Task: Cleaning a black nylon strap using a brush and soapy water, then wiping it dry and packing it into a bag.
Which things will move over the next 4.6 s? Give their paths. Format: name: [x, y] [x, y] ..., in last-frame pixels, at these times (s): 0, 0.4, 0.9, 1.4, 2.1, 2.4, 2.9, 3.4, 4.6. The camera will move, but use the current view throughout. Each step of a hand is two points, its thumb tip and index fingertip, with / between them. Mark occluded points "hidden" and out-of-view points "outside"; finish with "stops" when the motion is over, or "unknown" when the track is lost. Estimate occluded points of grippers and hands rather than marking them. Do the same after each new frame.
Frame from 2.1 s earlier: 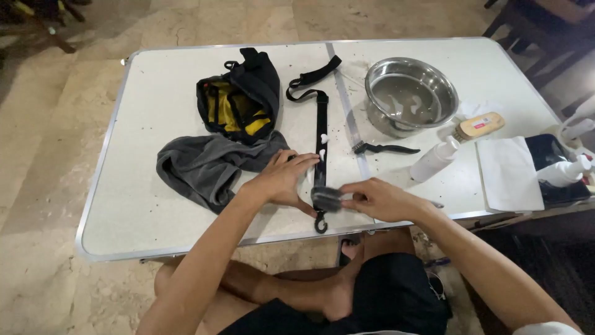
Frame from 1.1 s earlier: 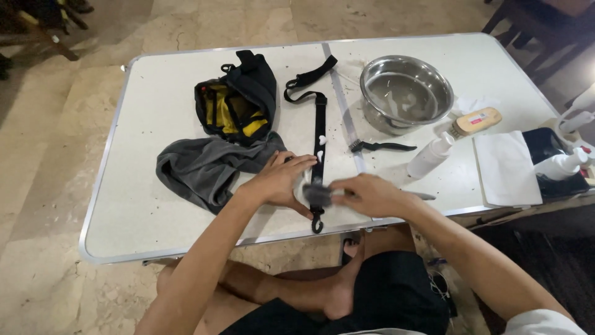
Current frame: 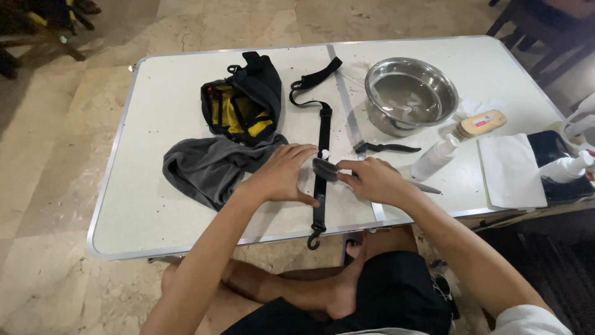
grey long-handled scrub brush: [358, 176] [363, 174] [368, 176] [373, 181] [354, 187] [355, 170] [345, 193] [343, 201] [346, 219]
left hand: [321, 207]/[319, 152] [322, 213]/[324, 156] [319, 217]/[323, 154] [329, 252]/[325, 215] [313, 240]/[310, 230] [313, 240]/[310, 229] [314, 237]/[309, 228] stops
right hand: [342, 178]/[335, 175] [345, 193]/[335, 193] [336, 197]/[323, 196] [340, 187]/[335, 185] [335, 186]/[332, 190] [335, 168]/[332, 166] [327, 196]/[322, 200] [326, 197]/[321, 198] [327, 207]/[326, 203]

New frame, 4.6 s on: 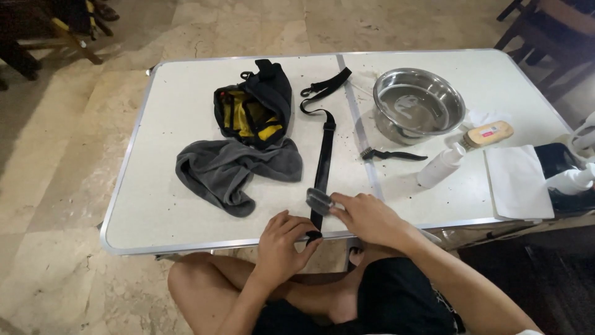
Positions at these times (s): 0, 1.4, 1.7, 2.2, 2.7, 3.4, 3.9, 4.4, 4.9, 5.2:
black nylon strap with hooks: [326, 146] [326, 144] [325, 148] [329, 125] [327, 132] [326, 138] [322, 157] [324, 149] [324, 147] [326, 144]
grey long-handled scrub brush: [352, 214] [344, 147] [356, 147] stops
dark grey towel: [231, 170] [231, 170] [228, 170] [273, 179] [266, 177] [266, 178] [257, 208] [233, 194] [243, 195] [227, 195]
left hand: [322, 239]/[316, 230] [322, 234]/[316, 228] [320, 236]/[316, 229] [325, 240]/[317, 231] [322, 185]/[316, 155] [310, 193]/[318, 174] [287, 257]/[301, 235] [248, 208]/[253, 191] [275, 223]/[296, 206] [241, 225]/[261, 208]
right hand: [331, 211]/[331, 207] [351, 151]/[350, 143] [281, 175]/[280, 159] [330, 145]/[335, 142] [325, 156]/[325, 150] [313, 151]/[324, 139] [313, 151]/[325, 143] [311, 156]/[322, 148] stops

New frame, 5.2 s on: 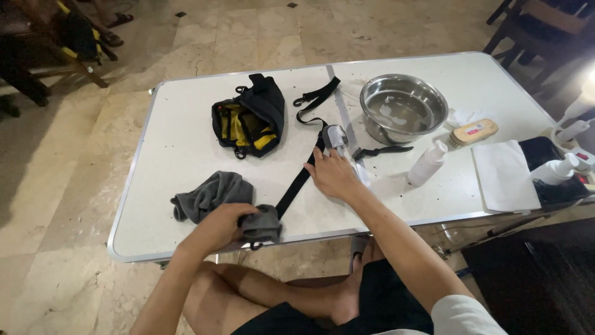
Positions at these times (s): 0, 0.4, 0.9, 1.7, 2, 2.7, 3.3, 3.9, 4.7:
dark grey towel: [223, 200] [191, 177] [188, 178] [197, 188] stops
white foam pump bottle: [428, 165] [428, 165] [428, 165] [433, 155] [353, 178] [339, 159] [336, 142] [336, 144] [389, 142]
left hand: [239, 229]/[257, 212] [247, 204]/[250, 173] [258, 205]/[248, 198] [293, 258]/[311, 231] [305, 245]/[314, 234] stops
right hand: [307, 163]/[316, 149] [314, 169]/[318, 150] [327, 167]/[325, 152] [423, 158]/[449, 139] [352, 188]/[338, 161] [343, 166]/[330, 144] [341, 152]/[328, 129] [343, 154]/[327, 129] [373, 146]/[394, 113]

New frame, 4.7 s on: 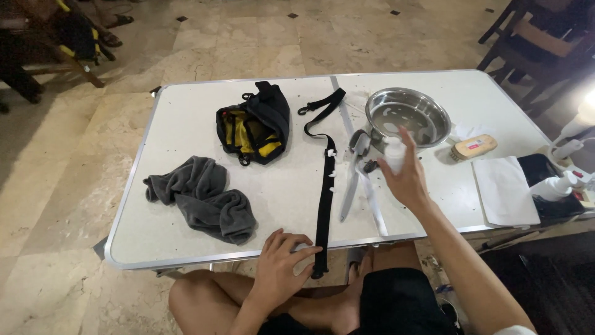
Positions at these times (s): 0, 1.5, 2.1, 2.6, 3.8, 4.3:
grey long-handled scrub brush: [355, 169] [439, 127] [453, 112] [361, 193] [345, 173] [332, 170]
white foam pump bottle: [394, 156] [429, 175] stops
left hand: [311, 260]/[321, 249] [314, 243]/[321, 233] [309, 246]/[318, 235] [319, 252]/[325, 244] [320, 242]/[322, 234] [330, 235]/[328, 233]
right hand: [379, 159]/[400, 128] [436, 124]/[426, 119] [457, 114]/[449, 115] [368, 195]/[365, 205] [348, 171]/[338, 170] [342, 169]/[336, 169]

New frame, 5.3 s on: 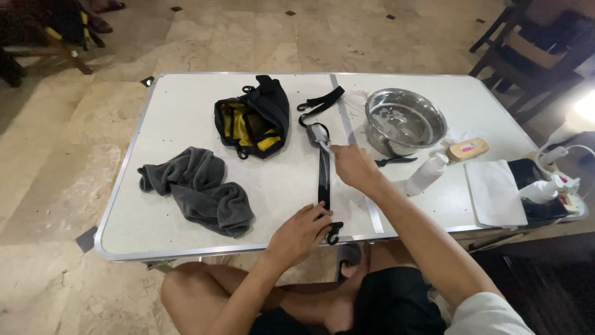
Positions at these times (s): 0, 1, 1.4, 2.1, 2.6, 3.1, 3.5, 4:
black nylon strap with hooks: [324, 158] [328, 155] [331, 157] [329, 153] [325, 176] [327, 173] [327, 165] [329, 174]
grey long-handled scrub brush: [334, 152] [343, 151] [346, 164] [365, 156] stops
dark grey towel: [199, 188] [199, 188] [199, 188] [199, 188] [251, 172] [252, 175] [240, 181] [234, 182]
left hand: [330, 228]/[329, 225] [330, 230]/[330, 226] [332, 230]/[333, 224] [330, 229]/[328, 225] [333, 229]/[331, 225] [328, 237]/[328, 230] [310, 145]/[326, 127] [312, 144]/[325, 138]
right hand: [339, 155]/[331, 155] [352, 161]/[345, 161] [355, 173]/[345, 170] [234, 209]/[232, 180] [327, 139]/[336, 130] [311, 151]/[326, 140] [316, 157]/[321, 143] [317, 159]/[322, 146]

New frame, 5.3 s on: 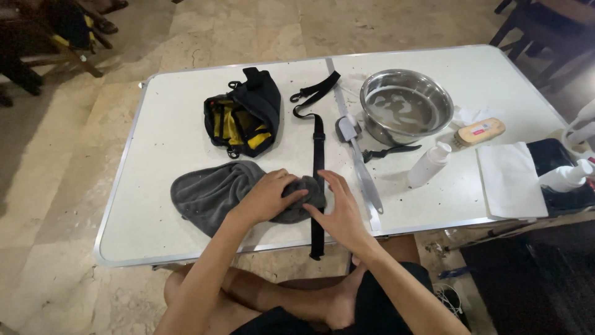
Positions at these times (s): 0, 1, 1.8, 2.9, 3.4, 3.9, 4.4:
dark grey towel: [232, 194] [232, 191] [222, 205] [219, 195] [217, 202] [217, 196] [213, 201]
left hand: [305, 190]/[300, 183] [329, 164]/[316, 153] [288, 221]/[291, 207] [317, 187]/[323, 177] [315, 217]/[324, 206] [317, 176]/[323, 166] [305, 216]/[312, 209]
right hand: [305, 204]/[319, 171] [332, 192]/[329, 195] [305, 140]/[313, 147] [309, 140]/[317, 152] [306, 137]/[315, 151] stops

